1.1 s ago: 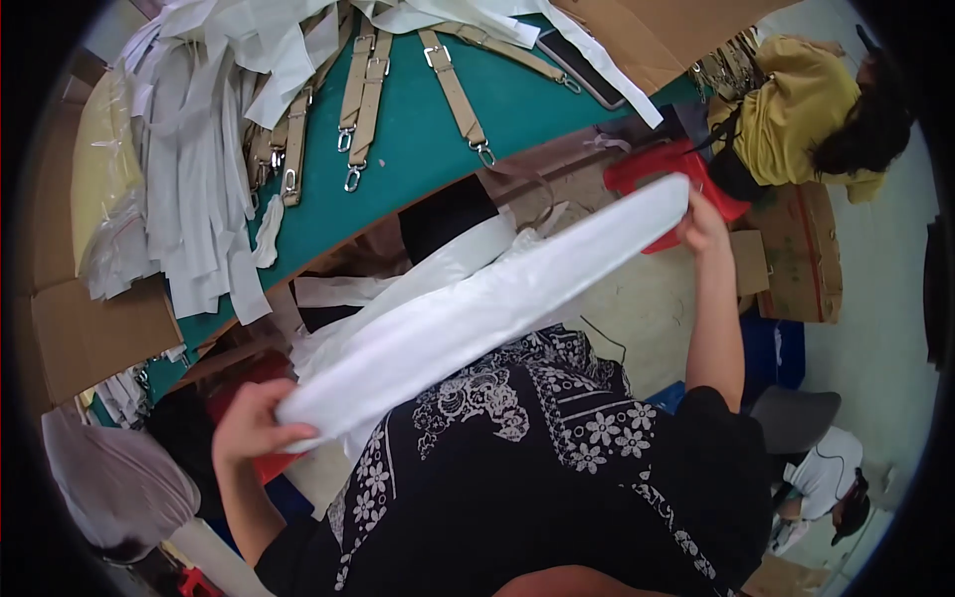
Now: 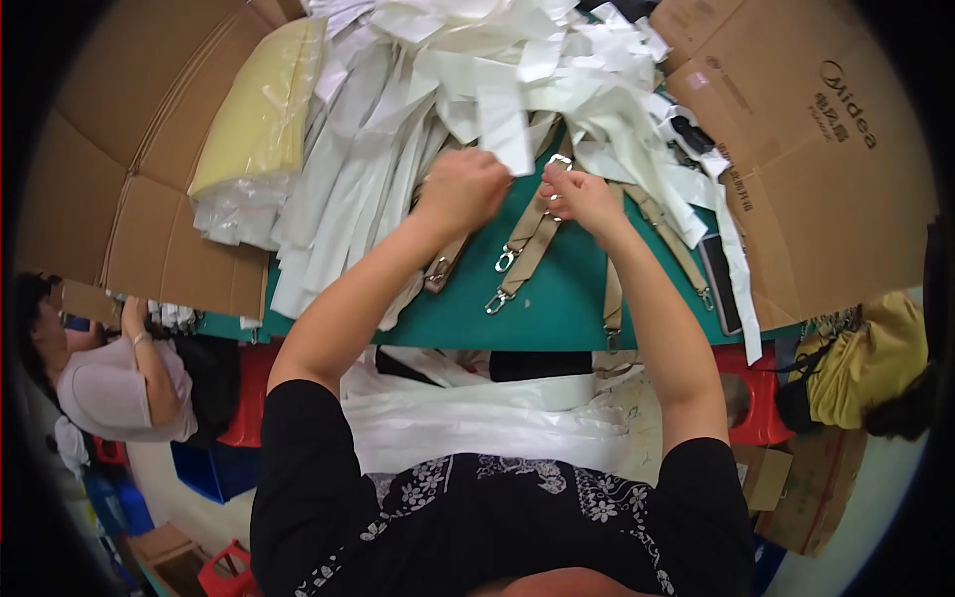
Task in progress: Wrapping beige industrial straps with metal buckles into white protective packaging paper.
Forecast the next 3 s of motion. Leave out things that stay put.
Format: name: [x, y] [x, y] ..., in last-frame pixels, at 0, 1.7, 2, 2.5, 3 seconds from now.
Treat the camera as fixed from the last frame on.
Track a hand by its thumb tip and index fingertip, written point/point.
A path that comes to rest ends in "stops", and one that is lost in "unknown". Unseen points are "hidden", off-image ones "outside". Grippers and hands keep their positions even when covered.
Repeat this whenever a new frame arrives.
beige strap with metal buckle: [613, 284] [602, 267] [616, 285] [592, 273] [579, 265]
white paper sleeve: hidden [290, 500] [441, 424] [451, 418] [457, 416]
left hand: [504, 189]/[501, 185] [211, 405]/[209, 398] [507, 372]/[505, 367] [500, 374]/[497, 368] [493, 366]/[497, 351]
right hand: [546, 174]/[546, 187] [589, 287]/[577, 296] [616, 315]/[596, 308] [570, 311]/[564, 289] [539, 319]/[546, 297]

